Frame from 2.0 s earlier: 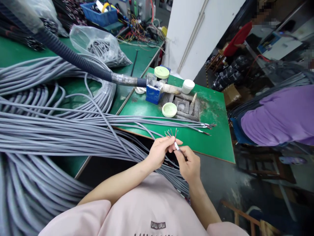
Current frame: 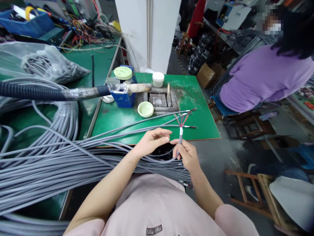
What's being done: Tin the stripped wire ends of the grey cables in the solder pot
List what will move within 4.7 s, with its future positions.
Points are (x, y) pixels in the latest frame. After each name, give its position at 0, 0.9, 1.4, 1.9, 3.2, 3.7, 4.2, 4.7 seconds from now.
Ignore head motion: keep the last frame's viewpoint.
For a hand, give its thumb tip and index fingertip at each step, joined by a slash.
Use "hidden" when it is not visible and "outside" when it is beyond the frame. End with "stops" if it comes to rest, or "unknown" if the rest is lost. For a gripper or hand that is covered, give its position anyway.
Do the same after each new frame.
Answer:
grey cable with stripped wires: (180, 142) (167, 150) (168, 145) (164, 150) (164, 130) (162, 132) (169, 125) (169, 117)
left hand: (169, 138)/(171, 133) (160, 132)/(159, 136) (160, 131)/(158, 134) (156, 131)/(155, 132) (143, 132)/(145, 133) (146, 109)/(147, 111) (152, 120)/(151, 117) (136, 128)/(136, 125)
right hand: (177, 144)/(170, 144) (166, 154)/(159, 154) (165, 147)/(162, 138) (158, 131)/(158, 134) (145, 105)/(149, 110) (148, 108)/(151, 113) (159, 99)/(163, 104) (162, 96)/(163, 99)

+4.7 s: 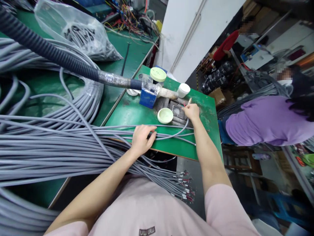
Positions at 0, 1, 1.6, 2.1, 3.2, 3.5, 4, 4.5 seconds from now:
grey cable with stripped wires: (183, 130) (181, 130) (182, 130) (184, 131) (192, 157) (193, 158) (198, 165) (199, 165)
left hand: (155, 133)/(157, 129) (155, 133)/(156, 130) (155, 133)/(156, 131) (155, 133)/(157, 131) (189, 142)/(187, 143) (197, 155)/(197, 155) (208, 173)/(204, 171) (205, 169)/(201, 165)
right hand: (184, 109)/(183, 111) (181, 108)/(181, 110) (181, 109)/(181, 110) (184, 108)/(185, 112) (190, 155)/(183, 157) (194, 159)/(188, 166) (198, 156)/(199, 158) (200, 154)/(201, 160)

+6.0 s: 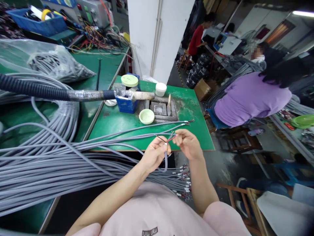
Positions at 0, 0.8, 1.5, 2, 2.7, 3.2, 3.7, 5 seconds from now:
grey cable with stripped wires: (166, 159) (163, 160) (162, 157) (167, 140) (168, 137) (165, 132) (165, 133) (164, 119)
left hand: (169, 145)/(166, 141) (165, 146)/(162, 141) (160, 139)/(159, 132) (164, 134)/(161, 132) (129, 135)/(130, 131) (124, 134)/(127, 131) (124, 133)/(127, 131) (122, 134)/(124, 132)
right hand: (182, 139)/(179, 132) (172, 136)/(172, 136) (171, 141)/(167, 138) (165, 142)/(163, 138) (158, 114)/(157, 118) (153, 114)/(154, 117) (151, 115)/(152, 117) (162, 103)/(164, 101)

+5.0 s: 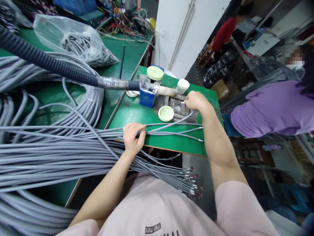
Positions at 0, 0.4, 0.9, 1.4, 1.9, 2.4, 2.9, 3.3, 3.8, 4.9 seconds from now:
grey cable with stripped wires: (184, 119) (182, 117) (181, 116) (183, 117) (198, 146) (199, 157) (197, 157) (196, 157) (194, 157) hidden
left hand: (144, 129)/(146, 128) (145, 129)/(147, 128) (145, 129)/(147, 127) (145, 129)/(148, 127) (170, 140)/(172, 137) (196, 156)/(193, 151) (198, 152)/(195, 152) (194, 150)/(193, 151) (193, 150)/(192, 150) (164, 136)/(163, 134)
right hand: (186, 102)/(187, 100) (183, 103)/(186, 100) (182, 104)/(186, 99) (186, 102)/(187, 101) (199, 145)/(193, 140) (197, 157)/(192, 151) (195, 156)/(191, 151) (194, 156)/(191, 151) (191, 157)/(189, 152) (180, 173)/(176, 172)

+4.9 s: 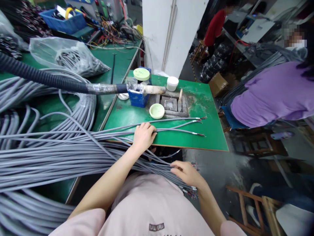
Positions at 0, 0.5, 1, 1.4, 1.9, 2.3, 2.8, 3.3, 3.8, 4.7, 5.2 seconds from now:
grey cable with stripped wires: (183, 130) (175, 131) (160, 142) (177, 145) (163, 159) (165, 159) (162, 162) (141, 167) (139, 164) (144, 163) (147, 164)
left hand: (156, 133)/(155, 131) (156, 134)/(155, 132) (161, 140)/(160, 138) (162, 150)/(160, 149) (172, 141)/(170, 142) (173, 140)/(170, 141) (170, 141)/(167, 139) (158, 138)/(155, 134) (154, 131)/(152, 134) (155, 133)/(153, 132) (157, 131)/(156, 131)
right hand: (173, 167)/(171, 167) (181, 132)/(180, 131) (168, 144)/(166, 146) (198, 136)/(192, 134) (168, 149)/(165, 155) (170, 148)/(166, 155) (167, 150)/(163, 155) (151, 149)/(149, 158) (150, 149)/(147, 157) (150, 147)/(149, 156) (148, 146)/(148, 155)

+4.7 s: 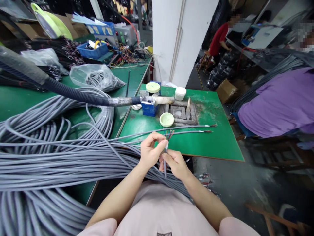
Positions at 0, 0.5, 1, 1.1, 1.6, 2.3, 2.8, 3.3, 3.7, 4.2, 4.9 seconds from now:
grey cable with stripped wires: (165, 165) (165, 165) (172, 166) (172, 167) (172, 160) (182, 146) (181, 138) (181, 138) (191, 128) (189, 126) (186, 128)
left hand: (167, 140)/(166, 140) (169, 139)/(168, 138) (170, 150)/(172, 150) (172, 153)/(174, 152) (174, 144)/(171, 147) (155, 134)/(154, 133) stops
right hand: (162, 153)/(161, 162) (161, 153)/(160, 161) (173, 146)/(165, 153) (173, 145)/(165, 150) (176, 143)/(173, 143) (174, 123)/(176, 129) (166, 117)/(168, 120) (166, 117)/(168, 119) (183, 109)/(186, 112) (182, 111)/(184, 113) (175, 109)/(179, 112)

